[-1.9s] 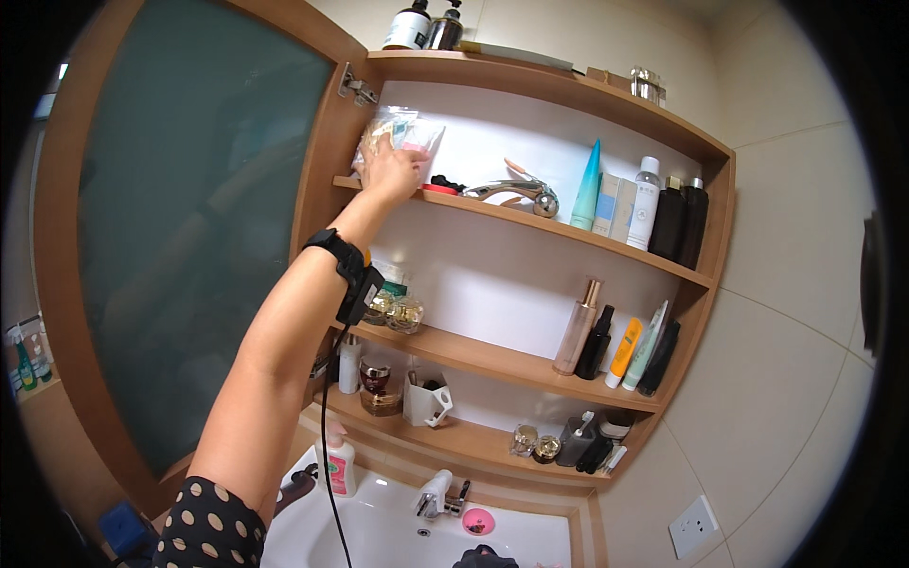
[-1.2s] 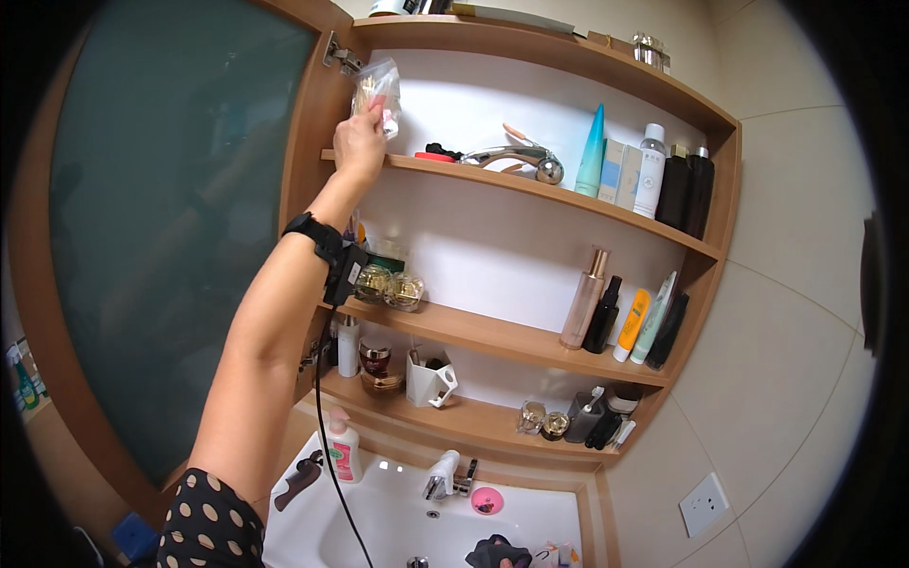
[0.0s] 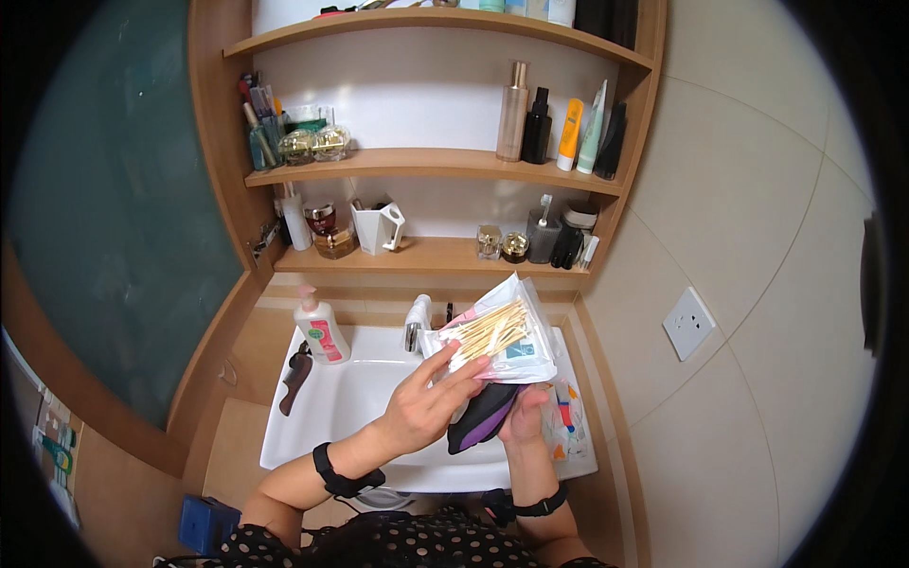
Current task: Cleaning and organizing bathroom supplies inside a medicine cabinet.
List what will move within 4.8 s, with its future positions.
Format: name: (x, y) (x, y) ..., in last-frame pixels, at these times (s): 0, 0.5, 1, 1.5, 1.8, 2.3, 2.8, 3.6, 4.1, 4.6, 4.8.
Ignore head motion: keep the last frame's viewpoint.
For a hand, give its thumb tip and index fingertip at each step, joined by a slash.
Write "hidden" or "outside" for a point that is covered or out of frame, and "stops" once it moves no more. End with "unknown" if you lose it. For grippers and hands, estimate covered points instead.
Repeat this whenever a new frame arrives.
plastic packets of cotton swabs and toiletries: (493, 337) (503, 391) (467, 390) (467, 360) (466, 357) (448, 356) (461, 375) (456, 366) (447, 366) (414, 380) (342, 372)
gray and purple cloth: (483, 415) (513, 456) (524, 418) (492, 385) (541, 386) (522, 386) (510, 421) (519, 431) (489, 394) (478, 409) (485, 422)
left hand: (464, 393)/(474, 376) (455, 392)/(450, 346) (460, 358)/(470, 359) (453, 351)/(466, 348) (444, 346)/(456, 343) (426, 345)/(437, 342) (439, 360)/(456, 360) (435, 342)/(449, 344) (428, 356)/(442, 357) (409, 360)/(425, 361) (332, 367)/(342, 364)
right hand: (539, 381)/(504, 337) (516, 404)/(517, 377) (514, 394)/(522, 379) (496, 405)/(485, 370) (538, 393)/(555, 355) (517, 394)/(524, 365) (511, 390)/(519, 362) (526, 391)/(522, 382) (491, 394)/(492, 365) (482, 403)/(474, 381) (487, 413)/(480, 389)

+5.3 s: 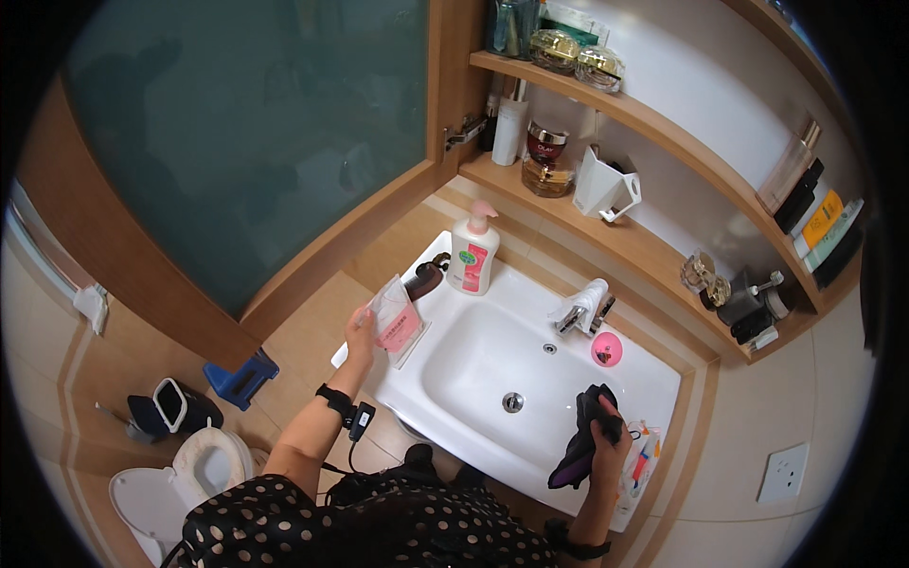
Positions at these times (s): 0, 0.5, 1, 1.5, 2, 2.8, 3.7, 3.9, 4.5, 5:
gray and purple cloth: (587, 433) (582, 425) (582, 421) (578, 419) (575, 418) (639, 385) (645, 418) (643, 404) (597, 426) (609, 436)
red and black hair ties: hidden hidden outside outside outside outside (652, 178) (516, 292) (442, 299) (435, 299)
left hand: (372, 311)/(374, 307) (366, 326)/(345, 301) (364, 331)/(337, 313) (353, 329)/(325, 314) (442, 299)/(444, 280) outside (640, 166)/(629, 163) (507, 294)/(500, 285) (436, 312)/(439, 306) (441, 288)/(455, 283)
right hand: (593, 426)/(602, 402) (589, 415)/(595, 393) (578, 417)/(585, 400) (581, 410)/(587, 388) (574, 408)/(580, 386) (627, 419)/(638, 406) (648, 412)/(661, 386) (646, 406)/(657, 375) (603, 420)/(613, 392) (609, 432)/(623, 407)

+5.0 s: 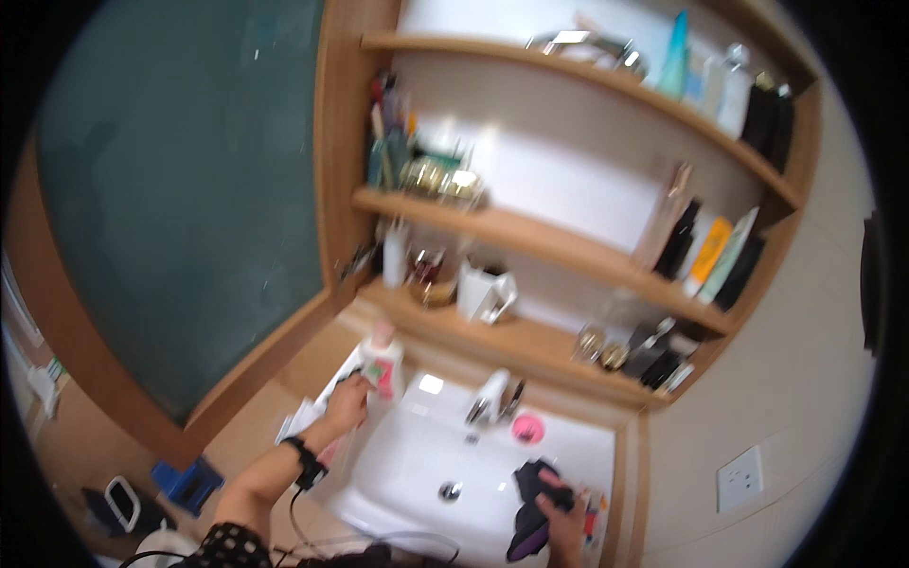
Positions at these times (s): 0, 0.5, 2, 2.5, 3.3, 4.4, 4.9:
gray and purple cloth: (537, 506) (567, 489) (607, 523) (626, 553) outside (597, 551) (612, 521)
silver facial massage roller: (589, 47) (596, 49) hidden (564, 466) (583, 447) (585, 458) (594, 458)
left hand: (362, 398)/(373, 393) (550, 61)/(562, 36) outside (547, 469)/(559, 446) (581, 462)/(568, 444) (578, 483)/(569, 463) (701, 335)/(717, 305)
right hand: (536, 502)/(545, 478) (563, 498)/(570, 477) (612, 518)/(624, 498) (635, 550)/(651, 532) outside (592, 562)/(603, 546) (607, 532)/(616, 511)

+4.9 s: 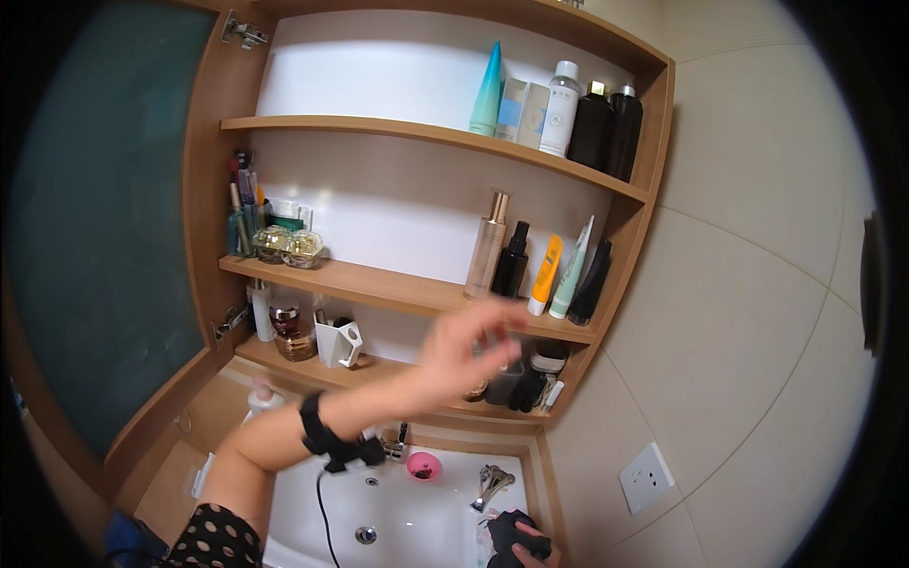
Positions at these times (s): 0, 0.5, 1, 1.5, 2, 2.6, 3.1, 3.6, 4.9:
gray and purple cloth: (514, 540) (526, 529) (545, 559) outside outside outside outside outside (421, 524)
teal cosmetic tube: (487, 92) (482, 85) (470, 256) (449, 455) (462, 467) (477, 474) stops
small pink bowl: (423, 466) (423, 466) (423, 466) (423, 466) (423, 466) (423, 466) (423, 466) (415, 472) (397, 492)
left hand: (515, 349)/(528, 318) (487, 103)/(456, 74) (449, 64)/(435, 53) (445, 499)/(453, 457) (462, 487)/(456, 469) (476, 490)/(469, 472) (430, 482)/(426, 468) (403, 476)/(402, 476) (407, 527)/(415, 504)
right hand: (512, 551)/(516, 529) (530, 546)/(538, 525) (550, 557)/(558, 536) outside/(550, 562) outside outside/(535, 565) outside/(527, 555) (506, 567)/(510, 550) (427, 480)/(416, 472)

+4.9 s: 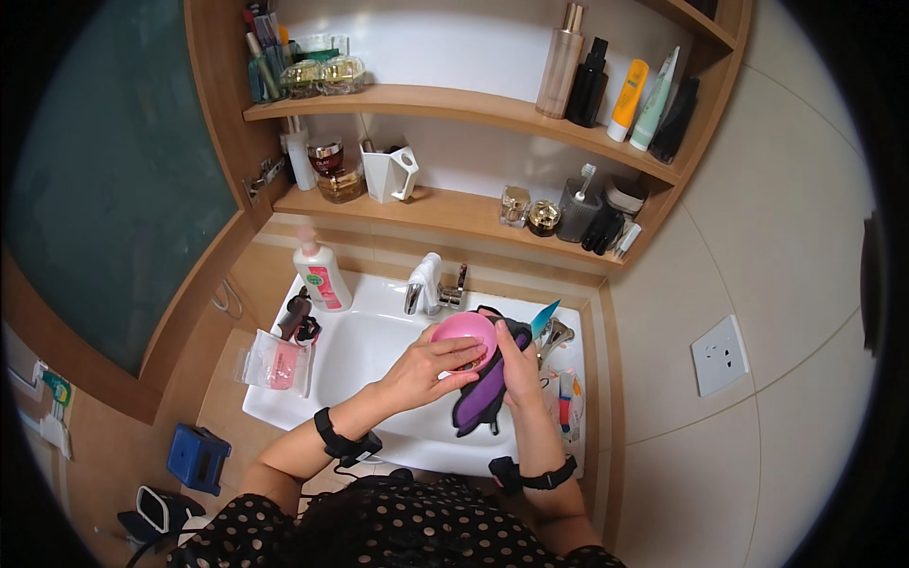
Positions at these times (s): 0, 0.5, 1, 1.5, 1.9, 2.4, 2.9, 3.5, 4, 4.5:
gray and purple cloth: (487, 381) (495, 352) (450, 386) (497, 399) (509, 397) (512, 392) (562, 382) (579, 374) (579, 393) (628, 410)
small pink bowl: (464, 341) (470, 311) (458, 214) (415, 72) (417, 77) (415, 71) (402, 74) (389, 76) stops
left hand: (473, 384)/(483, 355) (482, 355)/(487, 327) (480, 252)/(480, 228) (428, 82)/(411, 72) (424, 87)/(404, 61) (411, 74)/(421, 36) outside outside outside outside
right hand: (496, 327)/(483, 318) (511, 325)/(508, 299) (459, 380)/(463, 345) (509, 389)/(512, 358) (521, 388)/(525, 363) (517, 386)/(521, 365) (569, 388)/(573, 370) (586, 388)/(587, 379) (581, 400)/(583, 388) (643, 411)/(645, 383)

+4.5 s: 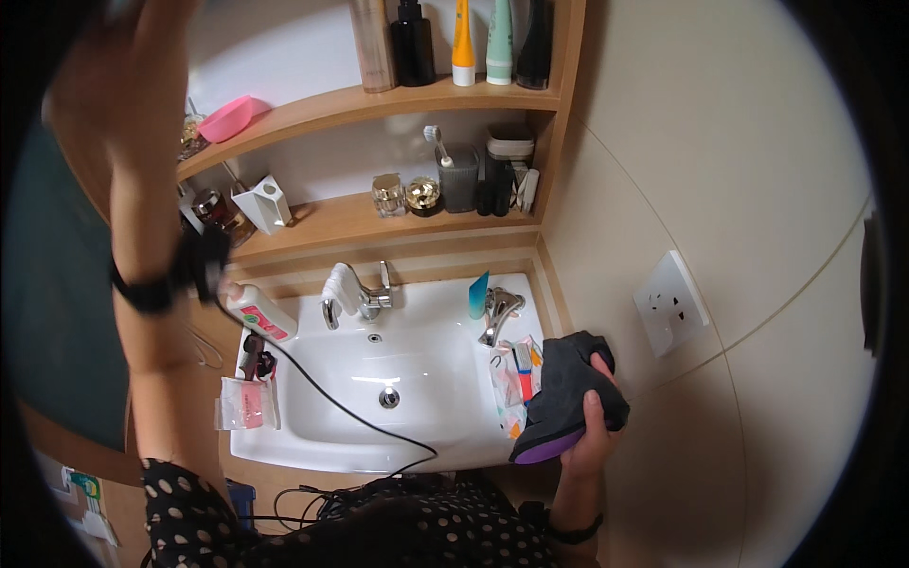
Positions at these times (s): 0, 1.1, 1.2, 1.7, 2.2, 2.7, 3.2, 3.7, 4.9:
gray and purple cloth: (568, 396) (568, 433) (561, 426) (541, 395) (320, 336) (243, 369) (247, 383) (264, 374) (282, 389)
white bottle: outside outside outside outside outside outside outside (393, 80) (527, 316)
right hand: (587, 395)/(587, 359) (586, 436)/(590, 408) (577, 426)/(582, 398) (546, 393)/(552, 366) outside unknown

